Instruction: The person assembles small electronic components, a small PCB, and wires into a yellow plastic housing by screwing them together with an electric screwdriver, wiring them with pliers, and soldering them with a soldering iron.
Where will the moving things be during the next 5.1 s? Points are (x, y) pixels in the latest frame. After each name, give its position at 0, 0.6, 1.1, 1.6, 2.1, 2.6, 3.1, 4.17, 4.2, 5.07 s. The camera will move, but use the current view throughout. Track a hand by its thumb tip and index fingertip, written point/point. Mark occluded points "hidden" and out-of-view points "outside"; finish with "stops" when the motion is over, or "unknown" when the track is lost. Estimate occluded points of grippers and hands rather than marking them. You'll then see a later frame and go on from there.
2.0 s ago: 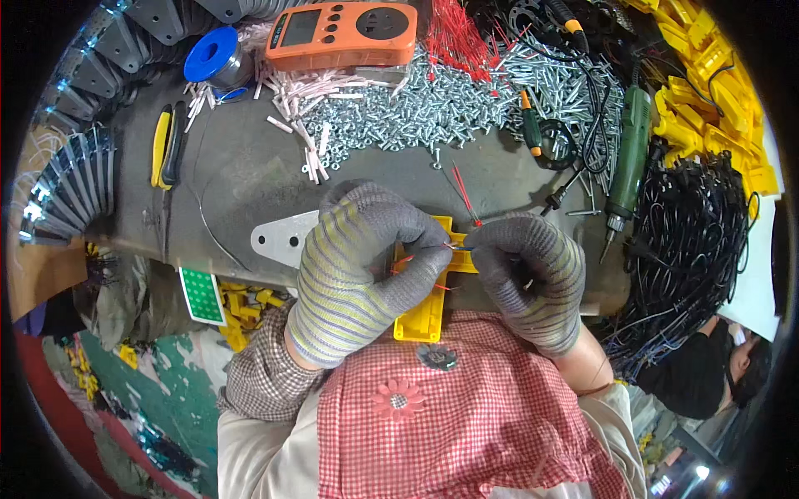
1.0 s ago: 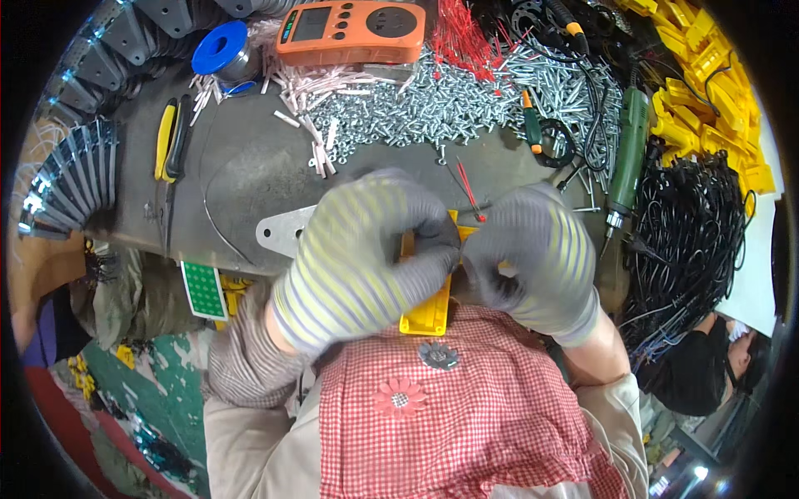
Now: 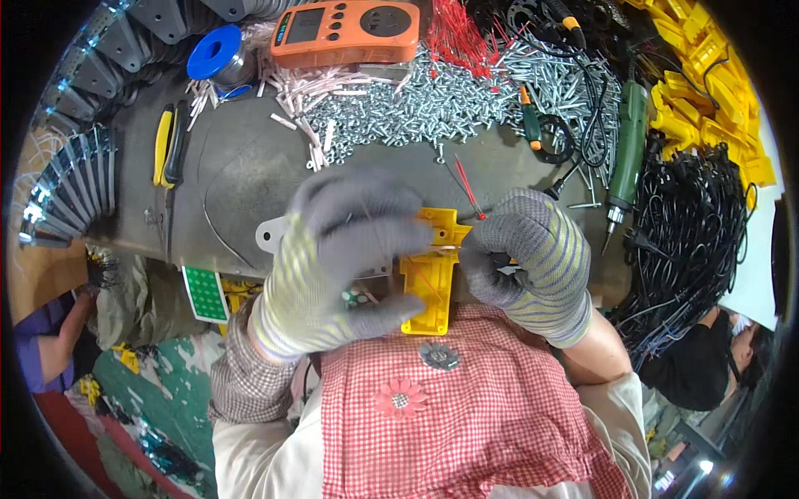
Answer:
left hand: (419, 290)/(416, 252) (406, 280)/(389, 263) (454, 244)/(449, 232) (455, 242)/(451, 228) (463, 248)/(458, 232) (447, 233)/(451, 221) (448, 240)/(450, 228) (452, 248)/(449, 230) (452, 243)/(451, 227) (207, 263)/(213, 234)
right hand: (462, 261)/(475, 252) (440, 261)/(440, 238) (494, 236)/(500, 216) (492, 236)/(495, 216) (489, 226)/(500, 212) (515, 279)/(524, 264) (498, 247)/(507, 231) (482, 248)/(486, 232) (480, 246)/(483, 229) (572, 15)/outside

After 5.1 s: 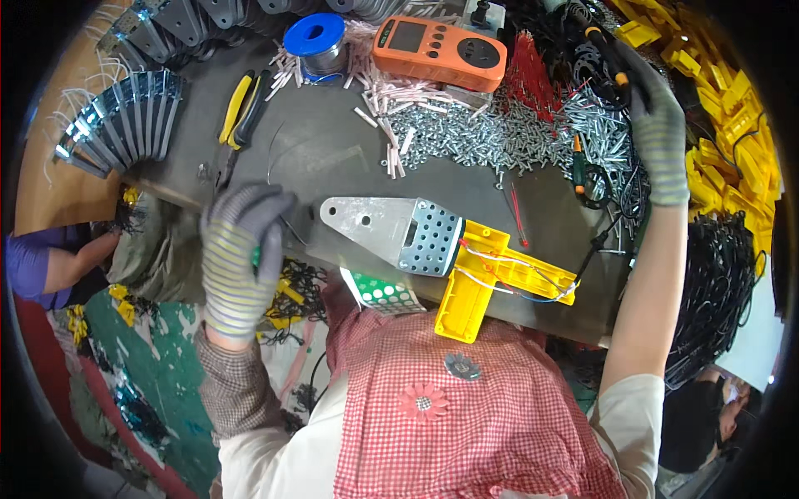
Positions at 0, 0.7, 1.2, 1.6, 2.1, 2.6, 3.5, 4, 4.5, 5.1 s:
black and orange soldering iron: (605, 52) (605, 52) (596, 117) (690, 132) (629, 190) (622, 195) (658, 265) (644, 264) (657, 267) (653, 98)
piece of solder wire: (287, 225) (304, 190) (374, 214) (436, 237) (508, 265) (505, 270) (503, 284) (502, 291) hidden hidden
left hand: (269, 224)/(283, 199) (290, 191)/(298, 173) unknown
right hand: (633, 83)/(627, 49) (619, 94)/(603, 68) (607, 125)/(595, 108) (683, 128)/(681, 120) (656, 165)/(637, 154) (652, 166)/(629, 157) (709, 251)/(690, 222) (689, 262)/(686, 212) (715, 257)/(703, 220) (652, 101)/(658, 87)

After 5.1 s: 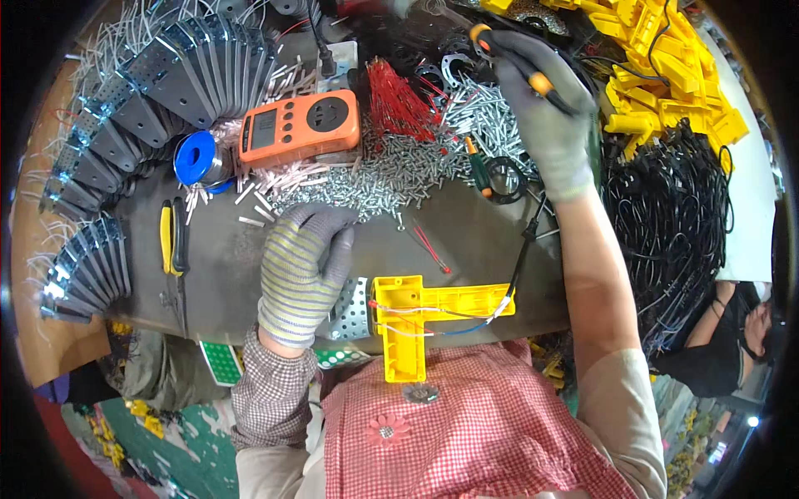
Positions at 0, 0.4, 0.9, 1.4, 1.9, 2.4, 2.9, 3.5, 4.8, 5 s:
black power cord: (537, 218) (537, 218) (537, 218) (525, 217) (513, 216) (513, 222) (523, 215) stops
black and orange soldering iron: (506, 56) (483, 60) hidden hidden hidden hidden hidden hidden hidden hidden
small green and orange screwdriver: (478, 168) (478, 168) (478, 168) (478, 168) (478, 168) (478, 168) (478, 168) (478, 168) (529, 301) (509, 287)
left hand: (342, 234)/(346, 221) (337, 233)/(342, 205) (368, 306)/(378, 282) (403, 319)/(407, 307) (413, 327)/(411, 315) (415, 332)/(410, 318) (414, 327)/(410, 314) (390, 322)/(387, 311) (399, 303)/(414, 271) (403, 299)/(415, 267)
right hand: (505, 60)/(504, 41) (479, 64)/(479, 29) (524, 249)/(520, 233) (475, 318)/(478, 294) (454, 325)/(467, 298) (450, 323)/(460, 296) (464, 316)/(468, 293) (451, 326)/(451, 294) (480, 308)/(487, 285) (450, 301)/(468, 270)

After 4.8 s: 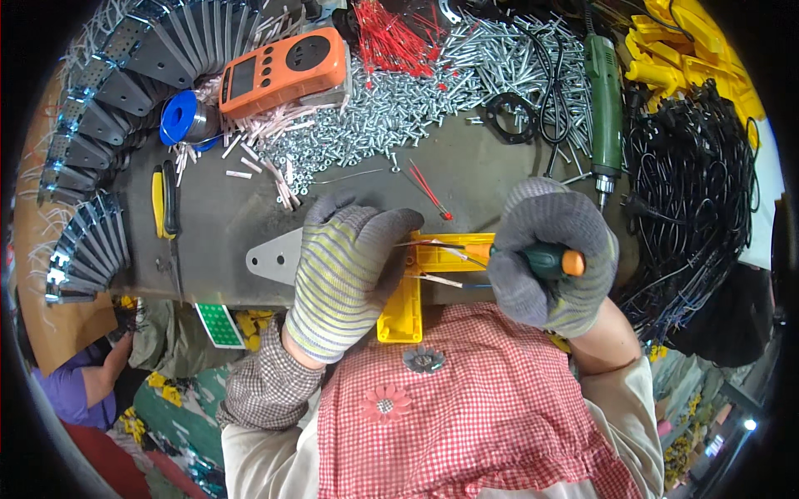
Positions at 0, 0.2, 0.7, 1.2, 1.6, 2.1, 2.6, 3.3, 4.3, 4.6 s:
yellow housing half with metal plate: (409, 264) (406, 265) (378, 286) (378, 286) (378, 286) (377, 237) (378, 229) (382, 237) (357, 225) (369, 229)
black power cord: (552, 156) (552, 156) (552, 156) (552, 156) (552, 156) (540, 189) (496, 158) (526, 172) stops
small green and orange screwdriver: (547, 261) (523, 241) hidden hidden hidden (480, 94) stops
left hand: (397, 256)/(414, 220) (401, 252)/(415, 215) (376, 205)/(378, 139) (536, 288)/(582, 238) (345, 296)/(350, 216) (395, 302)/(398, 218) (378, 251)/(372, 243) (371, 239)/(372, 214) (385, 307)/(373, 287) (368, 293)/(363, 286)
right hand: (488, 265)/(496, 236) (452, 254)/(473, 218) (468, 250)/(464, 249) (462, 267)/(453, 255) (514, 109)/(502, 93) (555, 205)/(549, 181) (495, 223)/(491, 201) (464, 246)/(438, 226) (382, 250)/(370, 240) (551, 166)/(539, 142)

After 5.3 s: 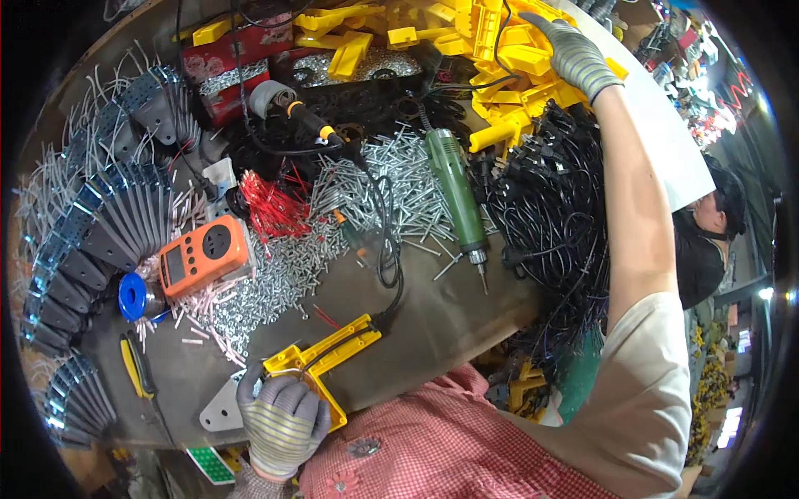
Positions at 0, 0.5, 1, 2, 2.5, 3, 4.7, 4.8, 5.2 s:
yellow housing half with metal plate: (303, 368) (302, 364) (300, 368) (305, 367) (306, 368) (311, 392) (307, 372) (309, 371) (301, 386)
yellow housing cover: hidden hidden hidden (483, 116) (415, 291) (305, 374) (339, 346) (342, 345) (302, 380)
long silver screw: (449, 266) (449, 266) (449, 266) (449, 266) (449, 266) (449, 266) hidden hidden (424, 281)
left hand: (322, 405)/(314, 404) (325, 405)/(316, 402) (322, 406)/(313, 405) (324, 405)/(316, 395) (320, 410)/(312, 401) (338, 438)/(300, 393) (360, 404)/(336, 322) (357, 404)/(334, 323) (339, 394)/(330, 336)
right hand: (563, 49)/(529, 15) (554, 85)/(561, 62) (502, 122)/(490, 110) (501, 95)/(497, 88) (396, 324)/(373, 290) (339, 365)/(305, 332) (440, 251)/(442, 244) (443, 250)/(442, 245) (446, 278)/(443, 272)

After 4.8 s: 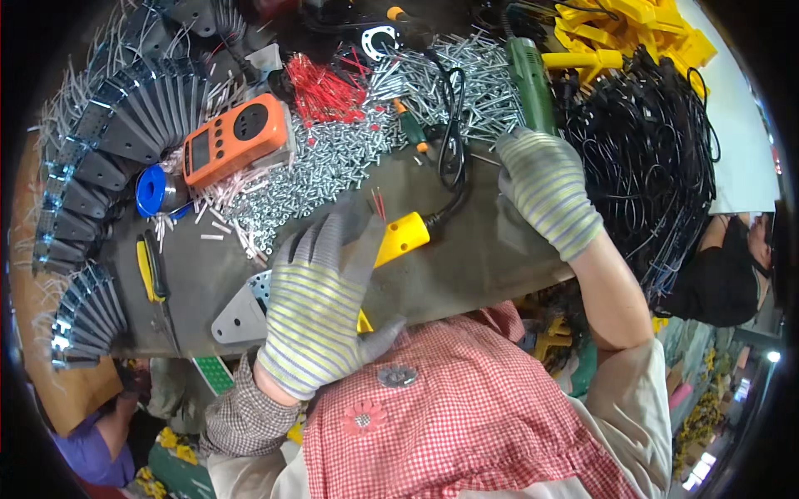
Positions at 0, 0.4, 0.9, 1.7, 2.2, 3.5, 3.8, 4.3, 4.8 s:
yellow housing half with metal plate: (337, 277) (325, 294) stops
yellow housing cover: (381, 249) (327, 286) stops
long silver screw: hidden (488, 191) (407, 226) hidden hidden hidden hidden hidden hidden
small silver screw: hidden hidden hidden hidden hidden (363, 353) (359, 353) (352, 354) (346, 355)
left hand: (387, 323)/(376, 220) (368, 308)/(369, 234) (311, 264)/(318, 233) (353, 239)/(357, 224) (328, 205)/(335, 193) (325, 187)/(330, 175) (328, 186)/(336, 176) (324, 186)/(332, 176) (320, 201)/(322, 187)
right hand: (512, 163)/(512, 158) (512, 195)/(511, 186) (391, 266)/(382, 242) (383, 303)/(368, 288) (372, 193)/(362, 172) (378, 360)/(366, 343) (379, 366)/(358, 358) (359, 380)/(356, 358) (353, 314)/(337, 301)

